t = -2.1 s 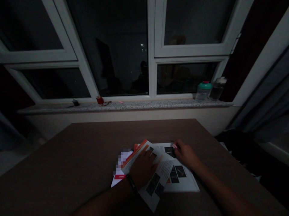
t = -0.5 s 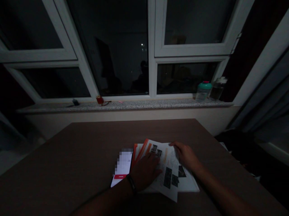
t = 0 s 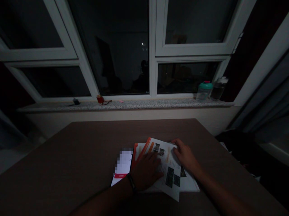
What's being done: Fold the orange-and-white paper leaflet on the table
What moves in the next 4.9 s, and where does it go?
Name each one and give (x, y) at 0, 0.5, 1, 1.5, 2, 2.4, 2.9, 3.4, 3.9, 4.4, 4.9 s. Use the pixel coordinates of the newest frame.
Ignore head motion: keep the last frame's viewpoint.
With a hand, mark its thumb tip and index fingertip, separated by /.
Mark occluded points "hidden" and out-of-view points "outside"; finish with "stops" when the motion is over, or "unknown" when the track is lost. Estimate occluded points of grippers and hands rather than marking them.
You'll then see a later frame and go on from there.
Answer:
orange-and-white paper leaflet: (163, 167) (162, 159) (160, 156) stops
left hand: (162, 176)/(162, 162) (162, 175)/(165, 163) (159, 169)/(162, 158) (154, 164)/(156, 163) (154, 164)/(161, 158) (157, 165)/(160, 165) (157, 166)/(159, 167) stops
right hand: (175, 148)/(171, 144) (170, 149)/(167, 146) (164, 154)/(162, 155) (163, 158)/(162, 159) (163, 164)/(162, 166) (164, 169)/(164, 171) (167, 164)/(163, 162) (169, 158)/(163, 157) (170, 156)/(161, 157) (170, 153)/(163, 143) (171, 153)/(162, 149)

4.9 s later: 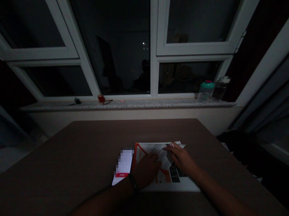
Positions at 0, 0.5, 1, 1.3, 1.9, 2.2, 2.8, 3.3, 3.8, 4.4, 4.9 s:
small pink tool: (172, 145) (171, 150) (169, 154) (168, 159) (167, 159) stops
left hand: (159, 167)/(160, 167) (159, 166)/(160, 167) (158, 167)/(160, 167) (158, 167)/(159, 167) (159, 167)/(160, 166) (157, 166)/(159, 165) (158, 167)/(160, 166) (154, 165)/(157, 164) (155, 175)/(162, 169) (157, 173)/(162, 170) (156, 175)/(158, 174)
right hand: (171, 153)/(162, 149) (167, 163)/(161, 152) (166, 160)/(167, 156) (166, 162)/(166, 162) (165, 159)/(162, 159) (166, 167)/(162, 159) (166, 168)/(163, 160) (163, 164)/(160, 158) (162, 166)/(161, 158) (163, 168)/(161, 159) (163, 166)/(161, 160)

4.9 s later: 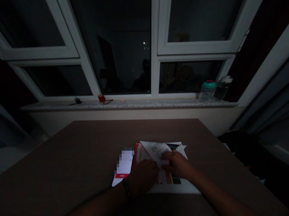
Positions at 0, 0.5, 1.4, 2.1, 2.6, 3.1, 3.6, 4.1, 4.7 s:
left hand: (156, 176)/(158, 175) (157, 176)/(158, 175) (157, 176)/(159, 174) (155, 172)/(159, 168) (155, 172)/(156, 161) (156, 174)/(159, 166) (159, 180)/(163, 172) (160, 180)/(163, 173) (159, 181)/(164, 174)
right hand: (163, 167)/(162, 161) (164, 167)/(162, 161) (164, 169)/(162, 160) (165, 166)/(162, 161) (165, 166)/(162, 161) (165, 167)/(163, 161) (165, 161)/(162, 159) (166, 157)/(164, 154) (164, 162)/(160, 159)

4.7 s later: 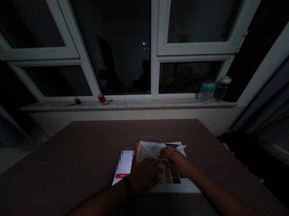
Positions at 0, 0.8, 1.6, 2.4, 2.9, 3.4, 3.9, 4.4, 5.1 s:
left hand: (159, 180)/(164, 174) (158, 179)/(159, 179) (160, 178)/(163, 171) (159, 178)/(157, 160) (159, 177)/(161, 160) (157, 173)/(159, 160) (153, 162)/(152, 153) (154, 165)/(154, 154) (156, 166)/(158, 156)
right hand: (164, 162)/(160, 159) (162, 164)/(159, 160) (163, 163)/(159, 153) (162, 162)/(159, 152) (161, 162)/(158, 152) (165, 158)/(161, 154) (165, 157)/(162, 155) (168, 152)/(162, 151) (168, 157)/(163, 159)

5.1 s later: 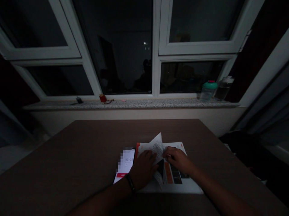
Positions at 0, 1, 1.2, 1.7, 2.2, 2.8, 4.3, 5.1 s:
small pink tool: (168, 156) (166, 150) (165, 150) (163, 154) (164, 150) (165, 151) (165, 155) (165, 162)
left hand: (157, 166)/(159, 155) (158, 167)/(160, 155) (159, 168)/(160, 155) (159, 168)/(161, 155) (158, 169)/(160, 155) (159, 168)/(160, 156) (160, 175)/(161, 156) (162, 181)/(162, 157)
right hand: (169, 157)/(164, 159) (165, 155)/(163, 149) (164, 154)/(162, 147) (163, 160)/(161, 153) (165, 156)/(163, 146) (164, 156)/(168, 156) (164, 156)/(165, 155) (164, 169)/(167, 166)

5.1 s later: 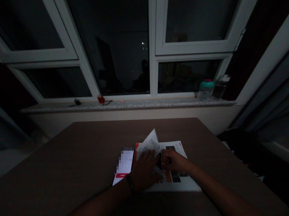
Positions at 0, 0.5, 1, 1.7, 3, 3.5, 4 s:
small pink tool: (164, 161) (164, 157) (165, 161) (164, 167) (164, 169) (165, 155) (164, 157)
left hand: (161, 180)/(161, 156) (160, 171)/(159, 154) (161, 174)/(160, 155) (163, 174)/(159, 155) (161, 174)/(163, 160) stops
right hand: (163, 168)/(166, 165) (162, 160)/(163, 158) (163, 165)/(165, 163) (164, 173)/(166, 168) (165, 176)/(166, 171) (165, 157)/(166, 156) (164, 159)/(166, 158)

